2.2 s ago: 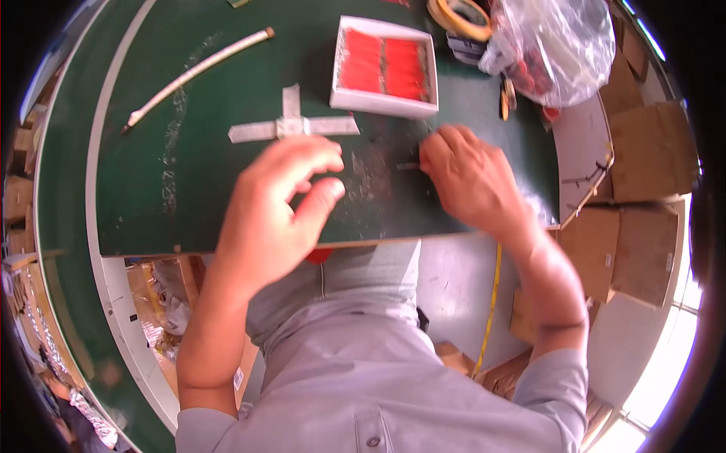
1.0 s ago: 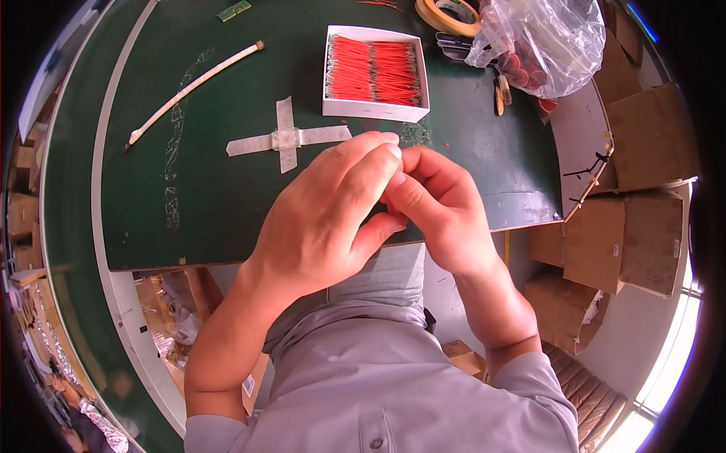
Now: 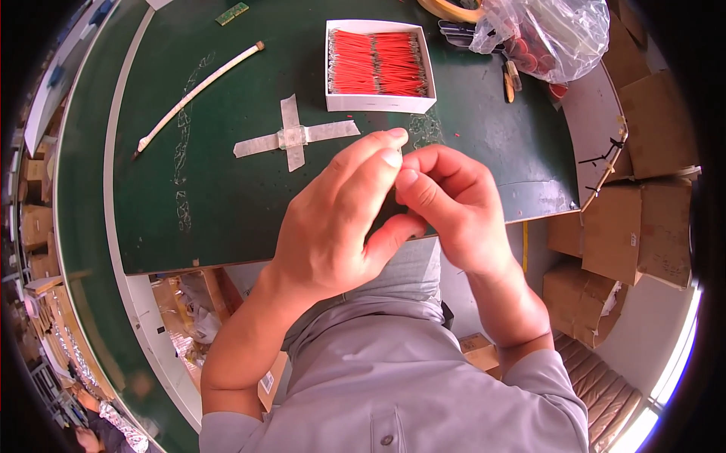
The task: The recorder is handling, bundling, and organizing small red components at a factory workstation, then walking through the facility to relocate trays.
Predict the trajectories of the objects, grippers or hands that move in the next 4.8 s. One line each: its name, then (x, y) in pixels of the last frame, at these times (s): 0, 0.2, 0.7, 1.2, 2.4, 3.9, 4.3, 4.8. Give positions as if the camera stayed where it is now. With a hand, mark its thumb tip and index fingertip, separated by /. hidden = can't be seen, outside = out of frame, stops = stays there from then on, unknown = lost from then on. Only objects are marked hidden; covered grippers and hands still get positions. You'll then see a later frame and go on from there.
short red wire: hidden (403, 174) (394, 190) (373, 190) (375, 193) (351, 196) (373, 106) (394, 22)
left hand: (404, 205)/(395, 136) (376, 188)/(354, 103) (362, 182)/(380, 112) (350, 190)/(368, 134) (353, 184)/(343, 139) (338, 205)/(321, 173) (328, 182)/(301, 144) (324, 199)/(323, 182)
right hand: (401, 175)/(394, 179) (414, 187)/(417, 186) (422, 191)/(415, 188) (402, 207)/(392, 199) (402, 203)/(395, 194) (371, 219)/(365, 206) (387, 164)/(384, 149) (404, 51)/(389, 33)

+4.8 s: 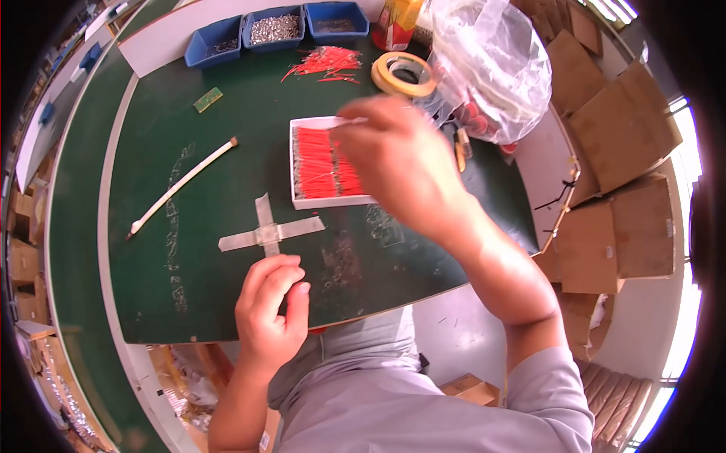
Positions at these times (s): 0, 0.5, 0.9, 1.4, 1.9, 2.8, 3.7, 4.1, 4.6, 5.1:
large clear plastic bag of red wire bundles: (490, 70) (515, 72) (525, 68) (537, 46) (521, 90) (75, 286) (67, 329) (174, 203) (123, 237) (144, 289)
left hand: (299, 285)/(298, 274) (309, 284)/(309, 276) (313, 285)/(312, 279) (370, 281)/(361, 242) (338, 210)/(426, 204) unknown
right hand: (359, 150)/(345, 135) (563, 31)/(562, 16) (578, 18)/(573, 14) unknown

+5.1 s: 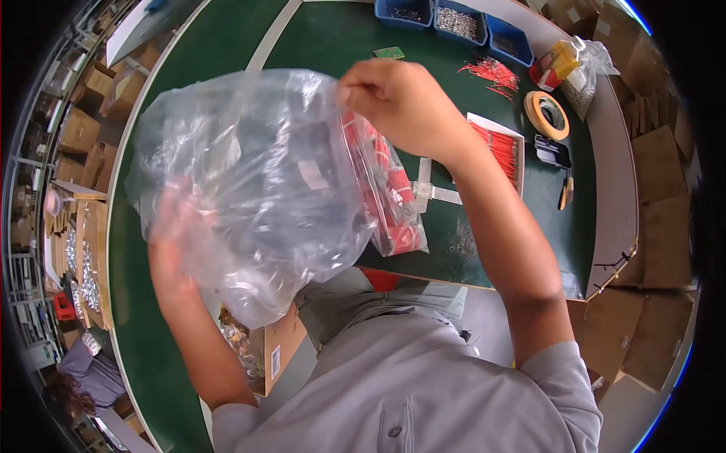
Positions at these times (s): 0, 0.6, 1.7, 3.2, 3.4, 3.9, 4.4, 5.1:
large clear plastic bag of red wire bundles: (289, 187) (302, 210) (293, 189) (312, 179) (310, 180) (310, 186) (304, 176) (312, 167)
banded bundle of red wires: hidden hidden hidden hidden hidden (284, 160) (297, 146) (297, 134)
banded bundle of red wires: hidden hidden hidden hidden hidden (287, 183) (294, 170) (272, 150)
left hand: (181, 205)/(179, 183) (141, 235)/(142, 227) (315, 171)/(331, 129) (345, 160)/(340, 114) (345, 157)/(329, 114) (274, 163)/(267, 149) (295, 127)/(293, 111) (322, 187)/(333, 139)
right hand: (355, 94)/(355, 88) (376, 214)/(368, 176) (405, 185)/(404, 173) (404, 186)/(401, 175) (402, 186)/(400, 175) (405, 183)/(401, 176) (405, 185)/(402, 177) (403, 186)/(402, 169)

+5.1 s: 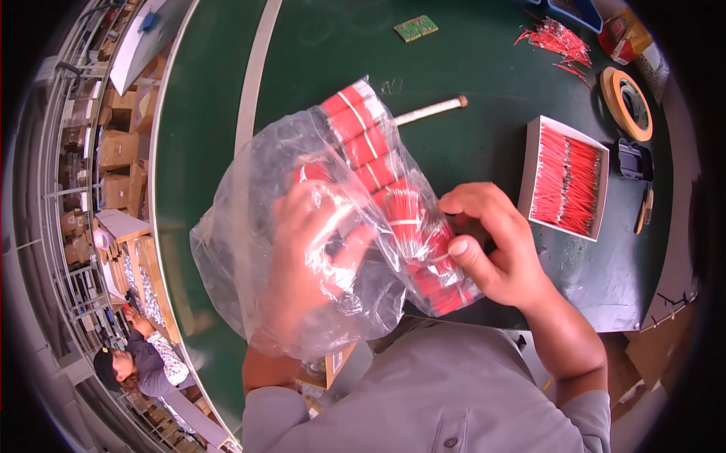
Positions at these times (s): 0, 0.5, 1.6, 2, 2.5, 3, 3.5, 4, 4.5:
large clear plastic bag of red wire bundles: (335, 221) (338, 228) (341, 229) (346, 235) (354, 229) (343, 234) (339, 234) (338, 234) (336, 239)
banded bundle of red wires: (405, 217) (405, 217) (405, 217) (417, 233) (372, 284) (396, 282) (359, 283) (341, 258) (336, 239)
banded bundle of red wires: (311, 177) (285, 153) stops
banded bundle of red wires: (284, 207) (311, 178) stops
banded bundle of red wires: hidden (366, 218) (312, 204) stops
left hand: (356, 228)/(356, 178) (367, 237)/(336, 192) (360, 254)/(353, 209) (408, 255)/(416, 200) (369, 302)/(349, 274) (390, 300)/(373, 292) (348, 292)/(329, 251) (335, 269)/(319, 247) (337, 254)/(326, 228)
right hand: (451, 239)/(451, 212) (453, 232)/(454, 211) (466, 225)/(453, 210) (466, 229)/(459, 190) (464, 225)/(453, 205) (462, 226)/(452, 218) (462, 228)/(452, 223) (466, 226)/(456, 223) (477, 286)/(468, 263)

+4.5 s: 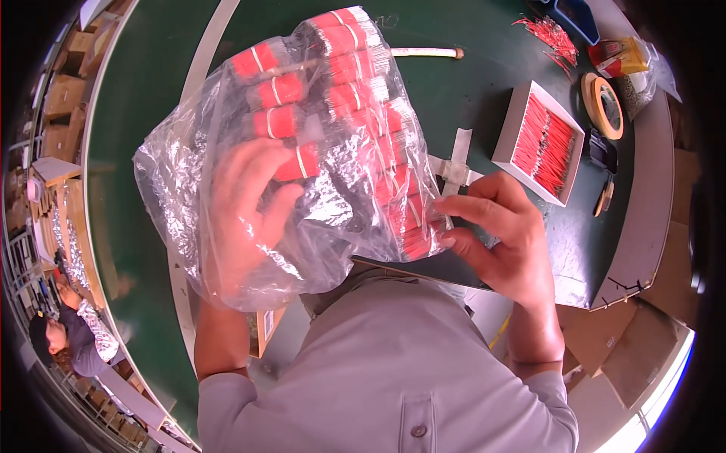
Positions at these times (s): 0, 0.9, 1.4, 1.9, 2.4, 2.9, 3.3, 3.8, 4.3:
large clear plastic bag of red wire bundles: (295, 164) (297, 161) (297, 163) (298, 166) (303, 167) (299, 164) (288, 162) (285, 156) (280, 160)
banded bundle of red wires: (297, 162) (302, 165) (306, 165) (303, 165) (307, 159) (310, 161) (300, 157) (259, 157) (236, 185)
left hand: (290, 188)/(284, 152) (293, 191)/(279, 158) (291, 189)/(281, 157) (291, 187)/(279, 160) (295, 181)/(281, 155) (298, 185)/(281, 153) (293, 182)/(273, 142) (250, 178)/(239, 150) (230, 203)/(234, 188)
right hand: (449, 234)/(445, 205) (397, 124)/(383, 89) (375, 69)/(362, 41) (316, 42)/(332, 23) (277, 60)/(295, 43) (295, 108)/(283, 88) (432, 215)/(429, 201) (436, 226)/(436, 219) (441, 223)/(441, 218)

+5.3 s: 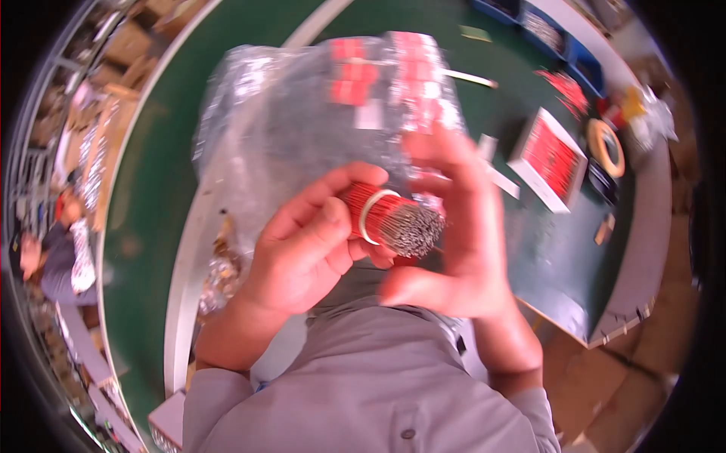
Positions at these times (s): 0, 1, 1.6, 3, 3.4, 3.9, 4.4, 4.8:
banded bundle of red wires: (383, 217) (457, 264) (520, 267) (503, 288) (494, 285) (515, 255) (513, 255) (521, 272)
left hand: (310, 199)/(364, 163) (467, 286)/(462, 211) (480, 309)/(493, 251) (474, 290)/(483, 250) (465, 289)/(480, 249) (465, 273)/(474, 233) (457, 281)/(472, 255) (491, 277)/(506, 243)
right hand: (387, 286)/(444, 137) (439, 272)/(449, 262) (482, 275)/(504, 261) (468, 308)/(493, 281) (461, 309)/(492, 271) (479, 254)/(503, 238) (482, 252)/(507, 222) (492, 261)/(512, 232)

